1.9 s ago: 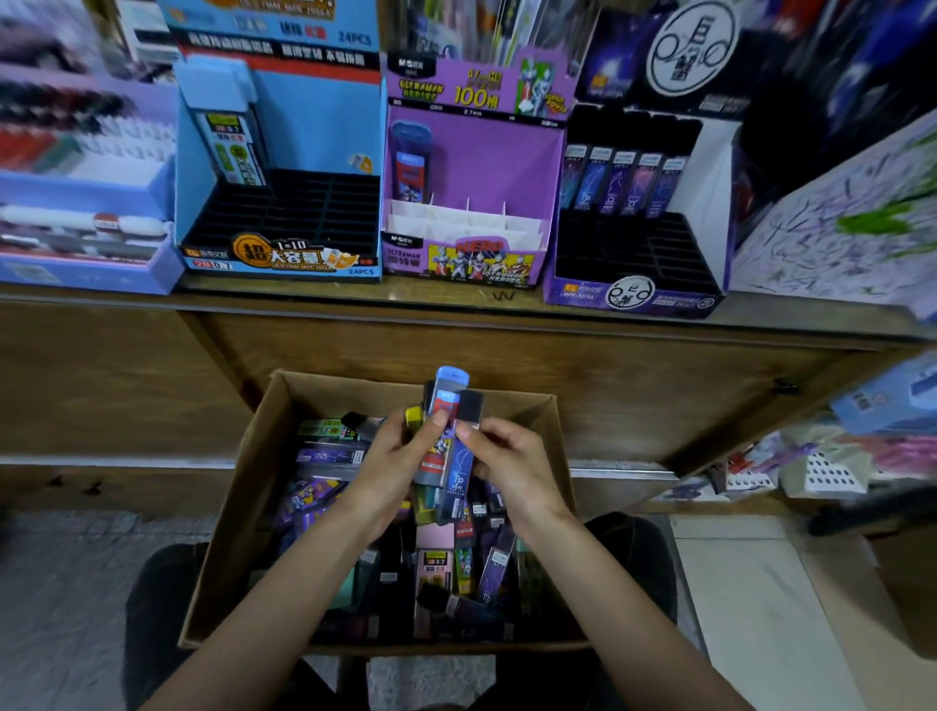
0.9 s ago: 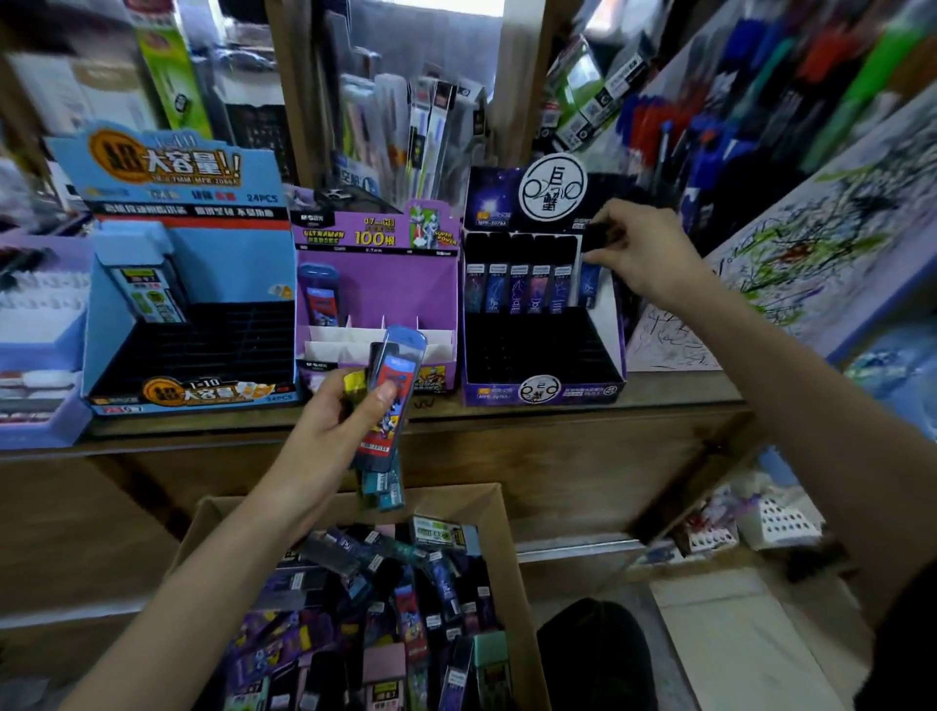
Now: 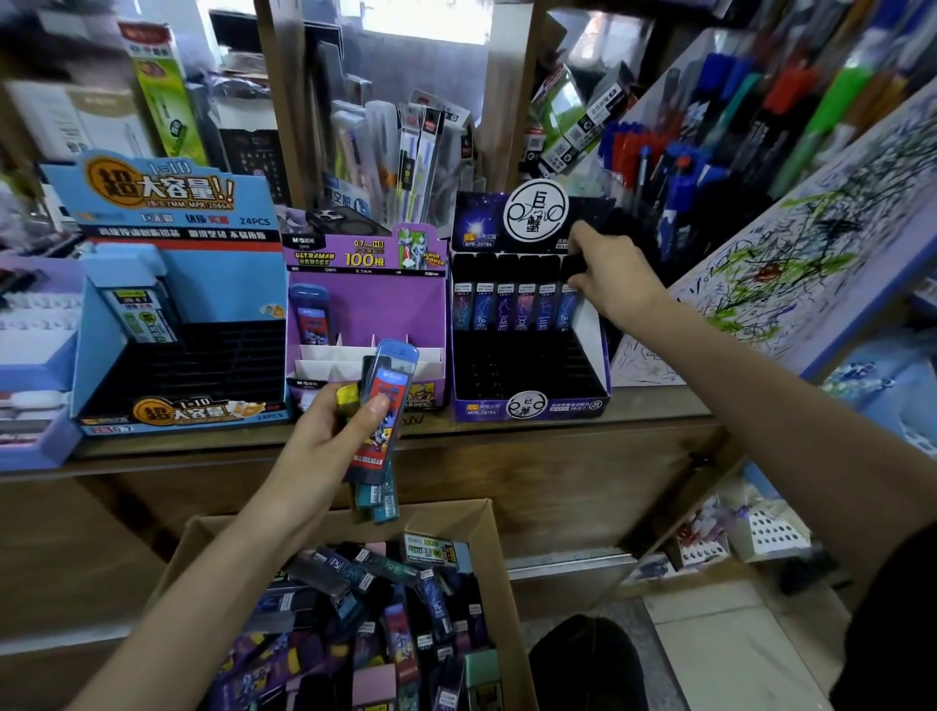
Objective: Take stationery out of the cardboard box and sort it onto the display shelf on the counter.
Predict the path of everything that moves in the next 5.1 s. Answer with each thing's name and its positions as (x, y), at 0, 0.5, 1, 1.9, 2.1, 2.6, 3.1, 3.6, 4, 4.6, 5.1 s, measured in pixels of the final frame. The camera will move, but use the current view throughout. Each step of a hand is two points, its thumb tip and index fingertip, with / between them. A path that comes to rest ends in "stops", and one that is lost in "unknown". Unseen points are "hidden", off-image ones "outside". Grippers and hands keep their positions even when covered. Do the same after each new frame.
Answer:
blue-capped lead case with red label: (382, 410) (387, 413) (352, 373) (313, 317) stops
purple and teal lead tube with black cap: hidden hidden (304, 430) (227, 446) (246, 442) (377, 398) (506, 283) (468, 289) (466, 295) (465, 305) (465, 305)
teal lead tube with black cap: hidden hidden hidden (228, 512) (245, 500) (338, 438) (335, 428) (330, 429) (336, 430) (385, 421) (497, 284)
yellow lead case: (348, 409) (352, 412) (273, 421) (180, 429) (199, 422) (300, 396) (302, 389) (299, 389) (306, 390) (357, 414) (355, 428)
left hand: (380, 402)/(389, 383) (384, 402)/(392, 385) (289, 388)/(309, 382) (192, 408)/(217, 404) (214, 404)/(235, 401) (318, 381)/(338, 372) (323, 370)/(340, 364) (321, 369)/(336, 365) (327, 372)/(344, 365) (377, 371)/(398, 367) (362, 371)/(379, 378)
right hand: (577, 278)/(577, 255) (417, 342)/(416, 350) (362, 324)/(368, 328) (307, 303)/(309, 284) (286, 317)/(288, 319) (391, 344)/(391, 340) (483, 259)/(483, 250) (468, 273)/(469, 260) (475, 275)/(479, 250) (406, 356)/(400, 352) (515, 246)/(507, 239)

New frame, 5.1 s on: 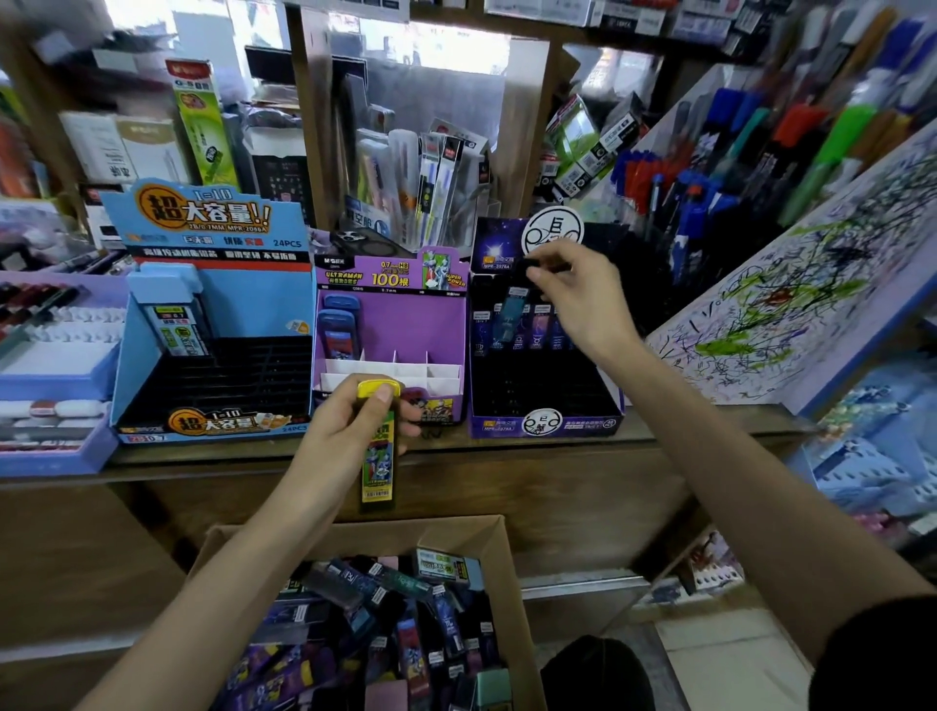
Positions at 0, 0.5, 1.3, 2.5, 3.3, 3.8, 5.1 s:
teal lead tube with black cap: (514, 303) (502, 323) stops
yellow lead case: (378, 441) (350, 442) (355, 317) (373, 342) stops
wide pink lead case: (387, 696) (387, 696) (387, 696) (387, 696) (387, 696) outside (373, 460)
blue-capped lead case with red label: hidden hidden hidden (399, 668) (379, 659) hidden (273, 471)
purple cartoon lead case: hidden hidden hidden hidden (294, 675) (284, 671) (264, 519)
left hand: (386, 387)/(402, 393) (360, 391)/(382, 386) (309, 375)/(299, 347) (322, 611)/(322, 586) (307, 693)/(295, 663) (298, 677)/(288, 667) (299, 466)/(297, 456)
right hand: (533, 269)/(526, 262) (512, 295)/(510, 289) (374, 297)/(368, 284) (417, 582)/(409, 566) (382, 666)/(394, 635) outside/(384, 699) (402, 431)/(394, 412)

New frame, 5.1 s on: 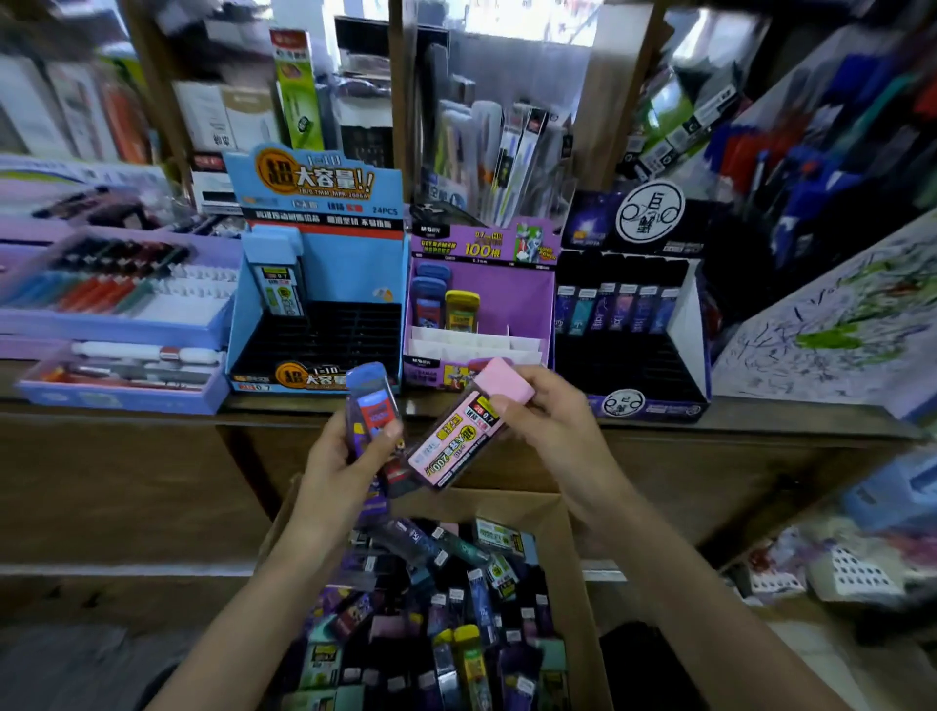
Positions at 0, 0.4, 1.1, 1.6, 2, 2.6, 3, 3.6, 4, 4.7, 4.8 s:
wide pink lead case: (468, 424) (345, 239) (330, 271) stops
blue-capped lead case with red label: (379, 425) (226, 375) (225, 375) (280, 365) (410, 317) (432, 289) (431, 296) (428, 304) stops
purple cartoon lead case: (365, 469) (211, 411) (207, 409) (255, 390) (345, 385) (354, 392) (363, 395) (461, 352) (521, 274) (498, 320) (498, 320)
left hand: (395, 424)/(394, 415) (240, 369)/(239, 355) (236, 369)/(231, 348) (287, 357)/(282, 334) (363, 346)/(372, 352) (363, 351)/(371, 359) (375, 357)/(383, 364) (474, 333)/(483, 322) (457, 386)/(454, 357) (432, 516)/(437, 498) (415, 565)/(418, 547)
right hand: (494, 399)/(487, 381) (347, 222)/(348, 204) (327, 254)/(324, 226) (314, 271)/(313, 264) (431, 281)/(434, 277) (439, 261)/(442, 233) (439, 280)/(442, 265) (492, 308)/(485, 308) (552, 243)/(544, 240) (509, 439)/(498, 428) (502, 519)/(492, 506)

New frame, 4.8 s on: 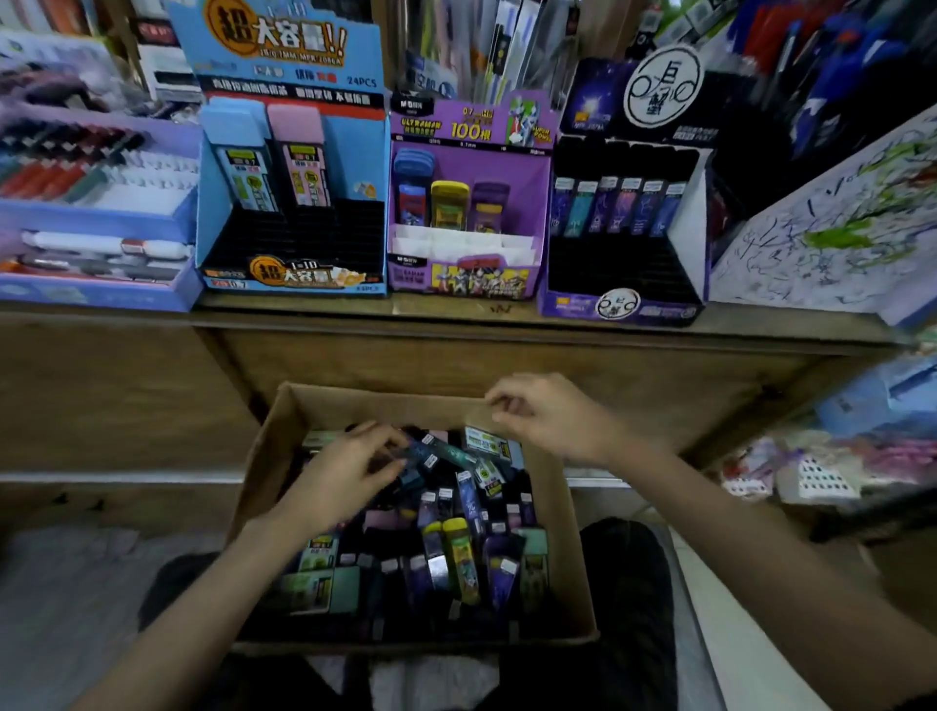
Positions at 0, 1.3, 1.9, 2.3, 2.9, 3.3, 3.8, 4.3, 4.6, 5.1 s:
purple cartoon lead case: hidden (495, 578) (493, 562) (467, 532) (462, 540) (466, 539) (459, 520) (468, 496) (447, 473) (478, 455)
purple and teal lead tube with black cap: hidden hidden (477, 551) (457, 500) (432, 488) (431, 482) (438, 463) (440, 443) (431, 426) (427, 414)
starry blue and teal lead tube with black cap: hidden hidden hidden hidden hidden hidden hidden (445, 387) (422, 365) hidden
dark red lead tube with black cap: hidden hidden hidden hidden (417, 533) (425, 527) (419, 494) (417, 472) (405, 456) (394, 440)
left hand: (405, 459)/(407, 444) (420, 560)/(410, 534) (423, 538)/(419, 512) (420, 489)/(415, 483) (428, 447)/(427, 448) (439, 449)/(426, 454) (437, 436)/(443, 445) (456, 441)/(455, 429) (448, 426)/(448, 418) (443, 415)/(435, 394)
right hand: (490, 415)/(481, 405) (488, 563)/(470, 541) (475, 542)/(468, 508) (466, 487)/(462, 474) (442, 464)/(456, 452) (442, 452)/(448, 448) (446, 439)/(436, 440) (446, 419)/(435, 422) (450, 419)/(452, 420) (474, 440)/(466, 417)

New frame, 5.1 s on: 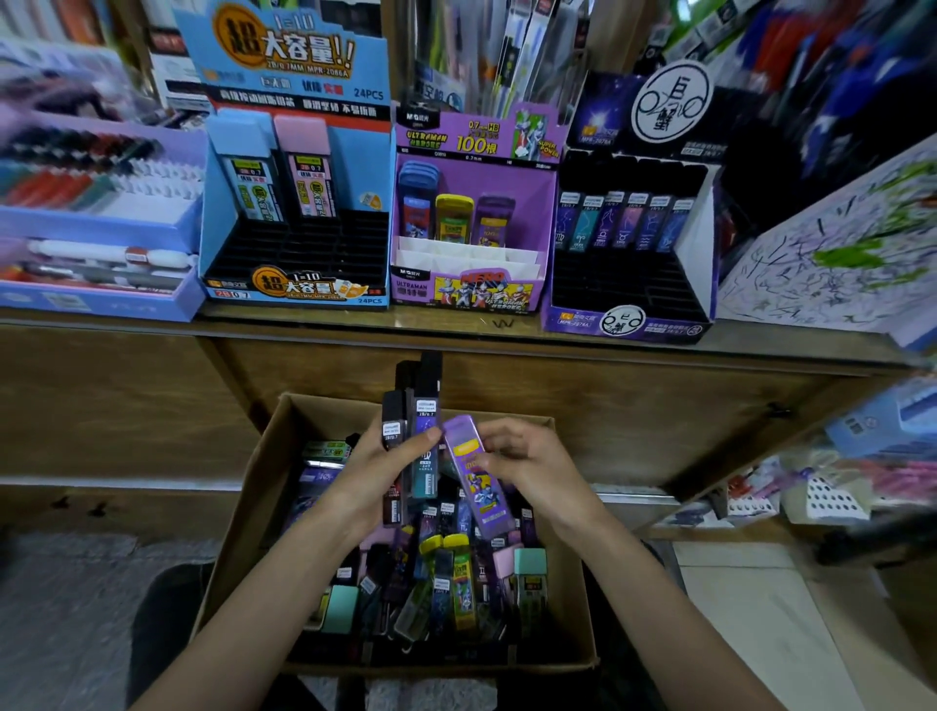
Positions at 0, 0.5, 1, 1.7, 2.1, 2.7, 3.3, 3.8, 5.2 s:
purple cartoon lead case: (477, 475) (509, 253) (501, 189) (494, 221) stops
purple and teal lead tube with black cap: (426, 432) (398, 353) (380, 335) (402, 338) (476, 331) (662, 203) (641, 210) (662, 206) hidden
starry blue and teal lead tube with black cap: hidden hidden hidden (399, 258) (475, 252) (500, 298) (502, 302) (525, 309) (660, 216)
purple galaxy lead tube with black cap: hidden hidden hidden hidden hidden (481, 255) (484, 255) (509, 261) (504, 304)
dark red lead tube with black cap: (392, 457) (361, 387) (343, 377) (361, 372) (426, 356) (453, 343) (453, 345) (475, 352) (458, 341)
left hand: (443, 433)/(435, 411) (414, 364)/(404, 331) (399, 352)/(391, 321) (420, 347)/(411, 319) (490, 337)/(478, 308) (505, 309)/(508, 299) (505, 311)/(506, 300) (534, 319)/(529, 301) (504, 308)/(508, 296)
right hand: (473, 459)/(466, 435) (528, 240)/(539, 226) (517, 178)/(522, 162) (510, 218)/(509, 201) (483, 290)/(486, 290) (677, 175)/(687, 165) (622, 196)/(626, 192) (568, 250)/(559, 256) (650, 205)/(652, 194)

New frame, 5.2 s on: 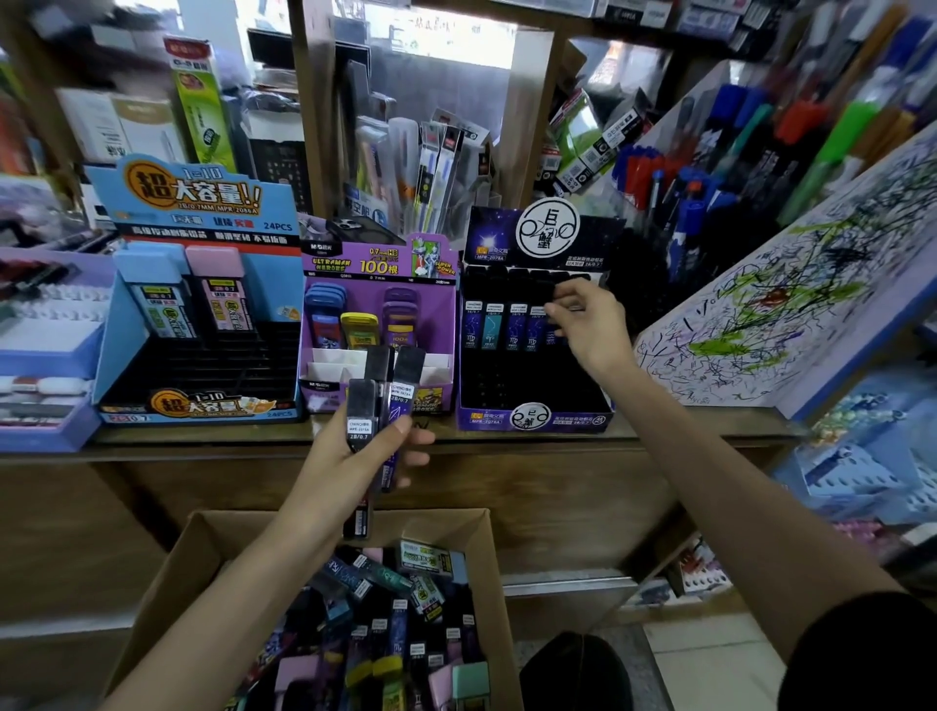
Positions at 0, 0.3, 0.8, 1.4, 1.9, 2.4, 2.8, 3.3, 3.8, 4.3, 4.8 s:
purple galaxy lead tube with black cap: (398, 418) (409, 409) (485, 382) (563, 311) (559, 321) stops
violet galaxy lead tube with black cap: (378, 369) (391, 361) (440, 368) (419, 397) (429, 400) (454, 416) (486, 408) (597, 297) (580, 316) (581, 319) (580, 324)
dark red lead tube with black cap: (359, 454) (370, 448) (418, 445) (398, 448) (404, 447) (415, 451) (438, 449) (414, 441) (413, 435) (419, 433) (444, 403)
left hand: (403, 418)/(410, 404) (417, 410)/(424, 403) (467, 411)/(471, 395) (445, 416)/(444, 424) (446, 418)/(440, 407) (463, 422)/(466, 410) (490, 420)/(490, 406) (456, 399)/(455, 400) (434, 381)/(442, 393) (441, 380)/(448, 394) (453, 361)/(457, 364)
right hand: (547, 306)/(549, 296) (549, 303)/(566, 282) (514, 346)/(511, 346) (579, 288)/(577, 281) (577, 299)/(571, 293) (509, 341)/(503, 342) (516, 362)/(518, 353) (616, 270)/(618, 260) (598, 284)/(597, 275) (607, 287)/(598, 268) (599, 307)/(584, 261)

